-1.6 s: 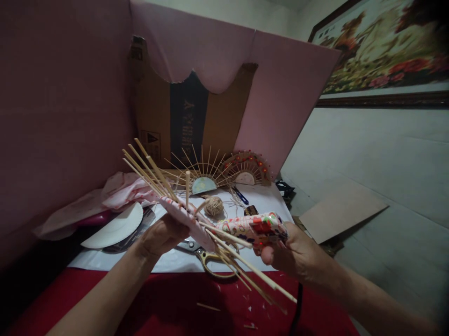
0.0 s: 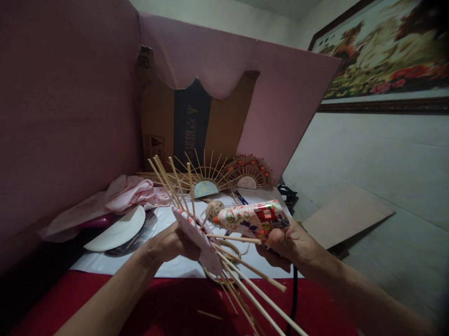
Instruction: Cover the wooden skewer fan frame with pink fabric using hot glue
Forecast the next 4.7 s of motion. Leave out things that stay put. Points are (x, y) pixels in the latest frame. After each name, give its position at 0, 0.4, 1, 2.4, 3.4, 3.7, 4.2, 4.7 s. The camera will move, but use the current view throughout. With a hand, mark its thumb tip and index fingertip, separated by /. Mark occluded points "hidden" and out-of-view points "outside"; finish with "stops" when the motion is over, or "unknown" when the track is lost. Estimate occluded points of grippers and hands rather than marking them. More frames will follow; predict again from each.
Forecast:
wooden skewer fan frame with pink fabric base: (199, 240) (199, 243) (199, 245) (199, 245) (197, 239) (192, 224) (192, 220) (191, 220)
floral patterned hot glue gun: (254, 220) (249, 218) (249, 213) (253, 223) (295, 191) (273, 210) (263, 225) (258, 225)
left hand: (198, 257)/(207, 242) (197, 261)/(211, 250) (193, 272)/(208, 252) (191, 270)/(206, 244) (193, 258)/(203, 233) (191, 235)/(197, 216) (194, 228)/(195, 210) (193, 229)/(197, 213)
right hand: (271, 230)/(265, 250) (261, 230)/(270, 250) (267, 224)/(258, 244) (259, 245)/(251, 248) (325, 194)/(269, 210) (279, 222)/(270, 219) (265, 232)/(263, 226) (260, 237)/(263, 227)

